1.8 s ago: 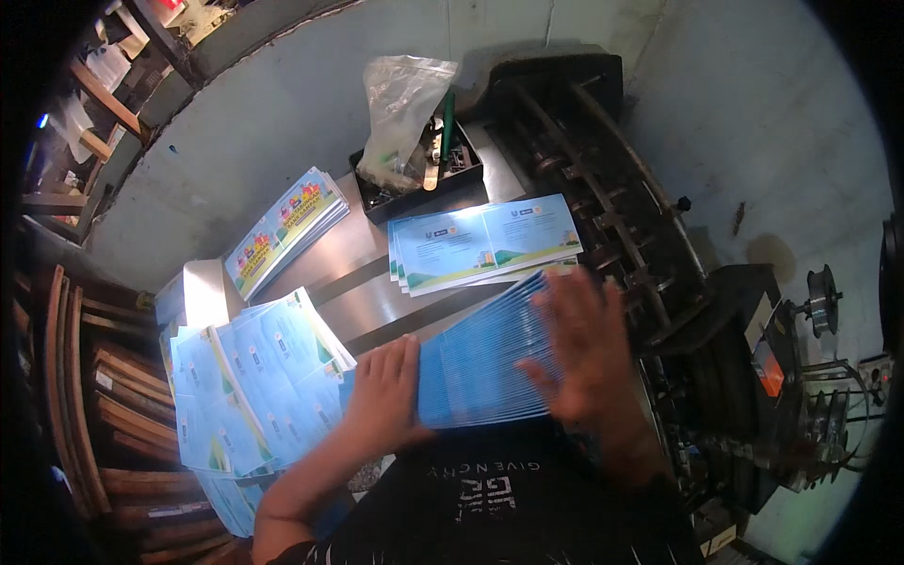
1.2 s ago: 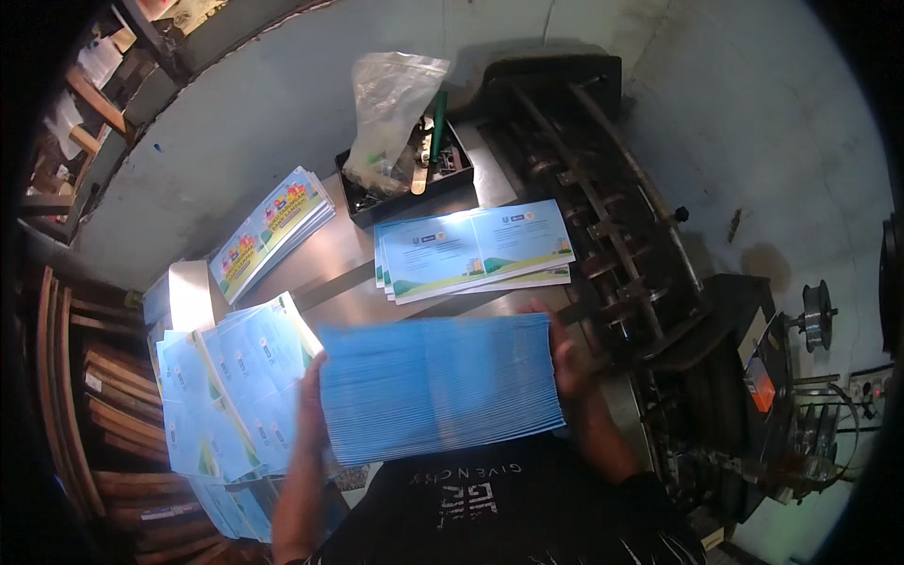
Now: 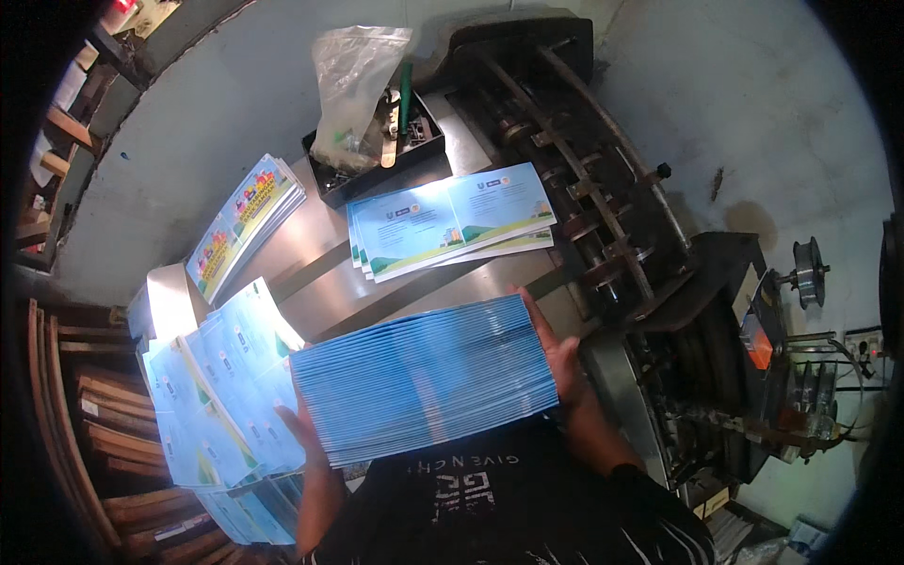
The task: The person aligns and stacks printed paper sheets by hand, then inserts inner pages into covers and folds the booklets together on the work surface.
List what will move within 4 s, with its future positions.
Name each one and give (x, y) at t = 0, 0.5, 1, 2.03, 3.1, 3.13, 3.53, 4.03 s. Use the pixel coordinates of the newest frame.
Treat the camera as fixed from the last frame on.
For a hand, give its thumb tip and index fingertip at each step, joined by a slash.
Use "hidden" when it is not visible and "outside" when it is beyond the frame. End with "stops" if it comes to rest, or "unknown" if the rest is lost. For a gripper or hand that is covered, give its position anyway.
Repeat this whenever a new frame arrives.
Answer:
thick stack of blue booklets: (427, 379) (428, 388) (421, 371) (423, 346) (404, 372) (404, 372) (392, 388) (399, 364)
left hand: (268, 407)/(299, 355) (358, 462)/(315, 384) (364, 450)/(322, 396) (366, 412)/(338, 366) (375, 403)/(358, 372) (377, 405)/(357, 369) (357, 426)/(326, 373) (370, 437)/(321, 323)
right hand: (580, 341)/(521, 290) (533, 423)/(525, 318) (505, 411)/(521, 303) (504, 362)/(520, 288) (447, 359)/(453, 313) (461, 368)/(460, 314) (497, 394)/(478, 324) (481, 374)/(463, 307)

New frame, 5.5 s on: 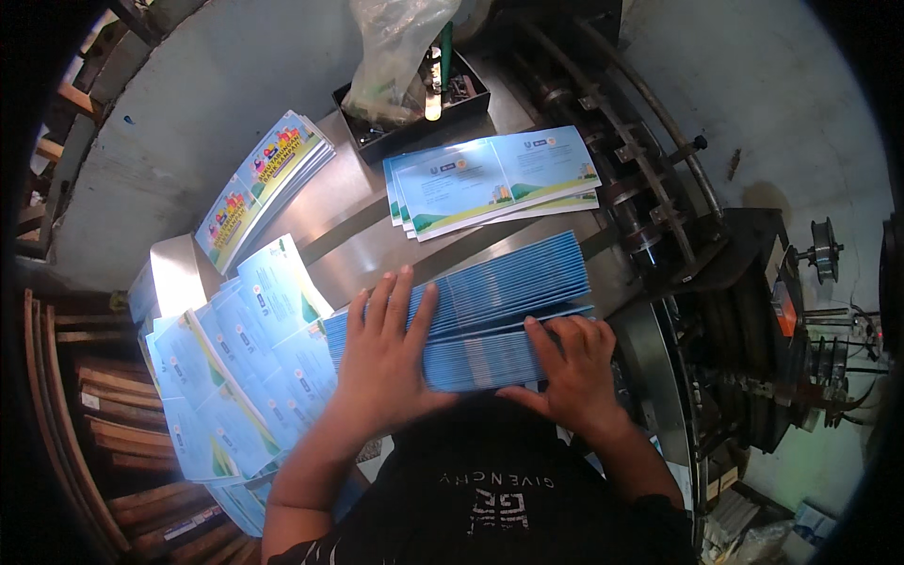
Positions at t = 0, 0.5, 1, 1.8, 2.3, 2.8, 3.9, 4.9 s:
single blue booklet: hidden hidden hidden hidden (575, 159) (466, 152) stops
left hand: (459, 388)/(425, 287) (459, 401)/(430, 300) (456, 405)/(430, 303) (456, 407)/(433, 306) (459, 402)/(438, 303) (453, 399)/(427, 300) (455, 389)/(426, 287) (458, 400)/(450, 310)
right hand: (505, 394)/(533, 324) (532, 351)/(531, 322) (534, 329)/(536, 317) (535, 337)/(533, 326) (727, 175)/(718, 155) (512, 223)/(505, 175) (515, 388)/(523, 330) (639, 126)/(629, 107)

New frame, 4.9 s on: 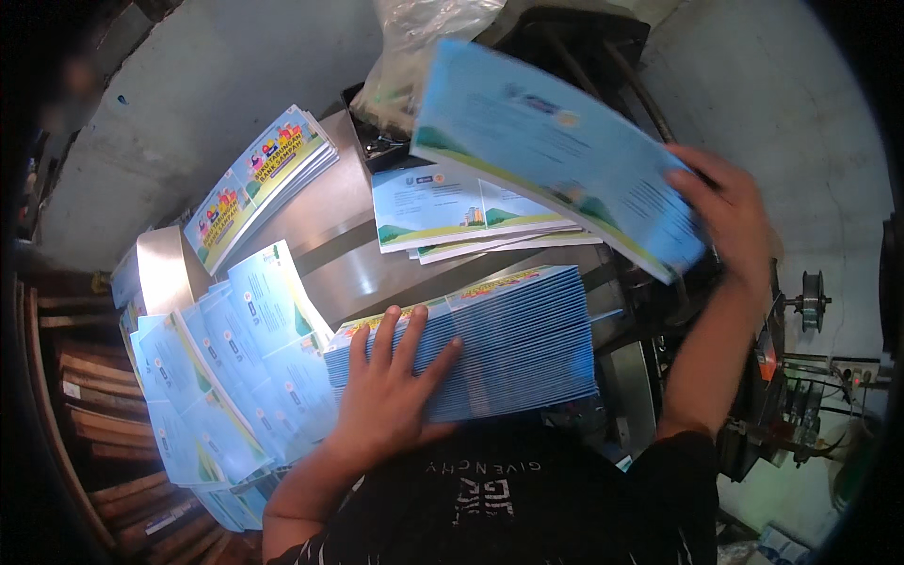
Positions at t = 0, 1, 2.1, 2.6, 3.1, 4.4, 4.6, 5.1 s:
thick stack of blue booklets: (463, 346) (472, 370) (462, 379) (455, 356) (454, 348) (458, 358) (455, 349) (462, 351)
single blue booklet: (558, 158) (490, 226) stops
left hand: (453, 425)/(455, 341) (409, 423)/(373, 326) (345, 449)/(329, 345) (391, 424)/(358, 370) (384, 415)/(361, 373) (383, 421)/(337, 349) (422, 474)/(363, 345) (450, 396)/(441, 339)
right hand: (673, 184)/(665, 160) (624, 289)/(551, 288) (580, 424)/(572, 314) (544, 393)/(569, 306) (540, 388)/(565, 295) (550, 342)/(561, 304) (549, 339)/(559, 303) (543, 343)/(559, 295)

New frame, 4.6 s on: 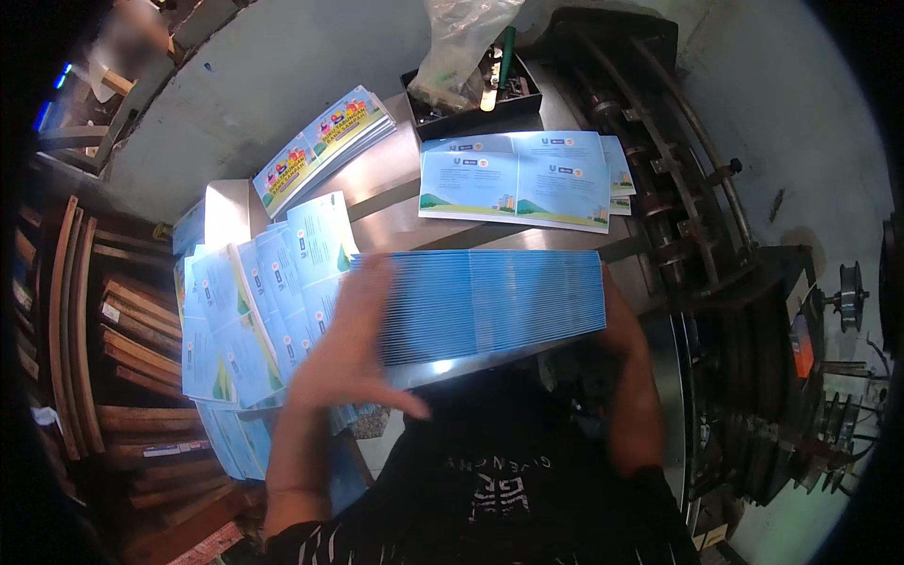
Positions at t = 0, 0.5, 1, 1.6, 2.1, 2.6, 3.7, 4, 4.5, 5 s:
thick stack of blue booklets: (477, 302) (482, 298) (514, 306) (515, 313) (509, 307) (515, 312) (511, 266) (485, 276) (482, 283) (475, 282)
left hand: (419, 405)/(385, 260) (463, 336)/(460, 277) (493, 351)/(473, 282) (487, 353)/(479, 278) (483, 341)/(470, 263) (485, 328)/(472, 263) (473, 317)/(486, 235) (461, 313)/(481, 238) (461, 319)/(477, 244) (388, 337)/(357, 254)
right hand: (570, 302)/(581, 266) (564, 306)/(582, 261) (513, 323)/(554, 306) (501, 326)/(564, 313) (513, 317)/(574, 307) (519, 323)/(595, 313) (529, 339)/(562, 288) (597, 328)/(641, 269) (564, 321)/(595, 232) (558, 320)/(583, 246)

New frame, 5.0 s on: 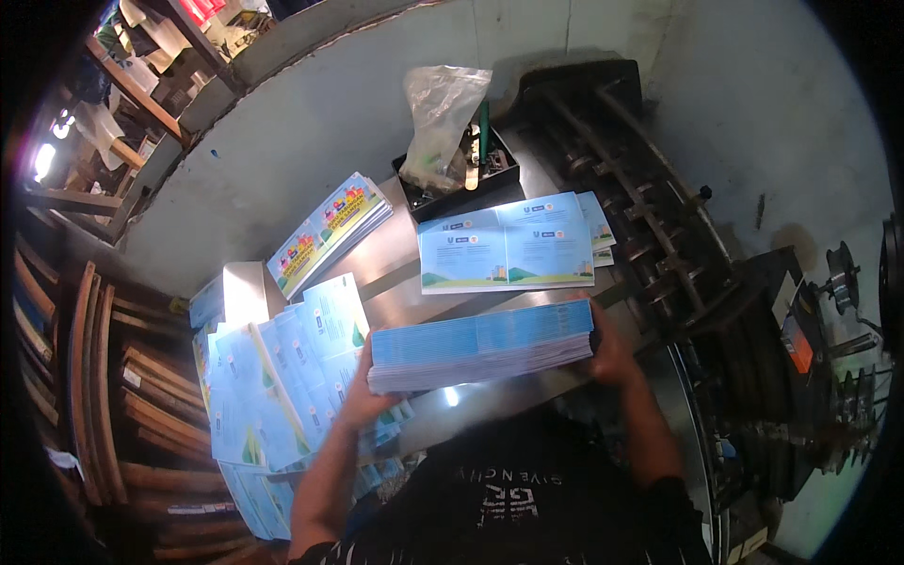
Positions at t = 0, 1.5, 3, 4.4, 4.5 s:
thick stack of blue booklets: (480, 346) (634, 559) (635, 542) (619, 536) (616, 534)
left hand: (407, 401)/(373, 329) (662, 515)/(680, 497) outside/(558, 552) (597, 502)/(583, 497) (595, 499)/(581, 495)
right hand: (559, 371)/(574, 301) outside (666, 519)/(671, 498) unknown

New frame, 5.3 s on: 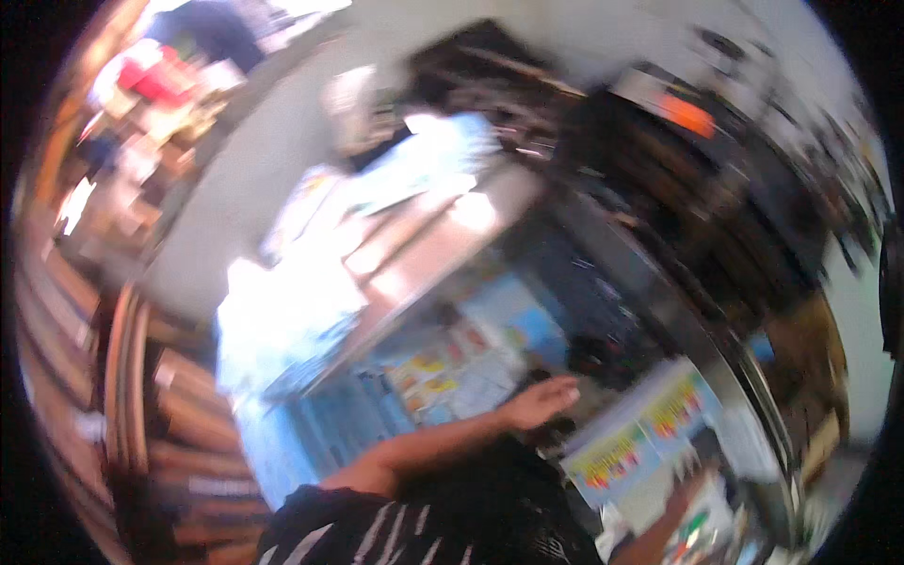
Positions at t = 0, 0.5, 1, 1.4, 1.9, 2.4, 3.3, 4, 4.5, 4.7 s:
bunch of blue printed sheets: (254, 356) (254, 356) (224, 361) (158, 372) (272, 269) (317, 259) (343, 281) (340, 294) stops
bunch of blue printed sheets: hidden (252, 345) (252, 345) (252, 345) (252, 345) (252, 345) (215, 319) (348, 286) stops
bunch of blue printed sheets: hidden hidden hidden hidden hidden (261, 317) (261, 317) (265, 350) (249, 354) (269, 357)
left hand: (562, 395)/(563, 382) (237, 342)/(214, 349) (224, 368)/(220, 370) (167, 395)/(163, 397) (238, 286)/(242, 285) (296, 280)/(297, 284) (203, 335)/(202, 332) (269, 340)/(256, 345) (262, 312)/(246, 315) (255, 361)/(250, 369)

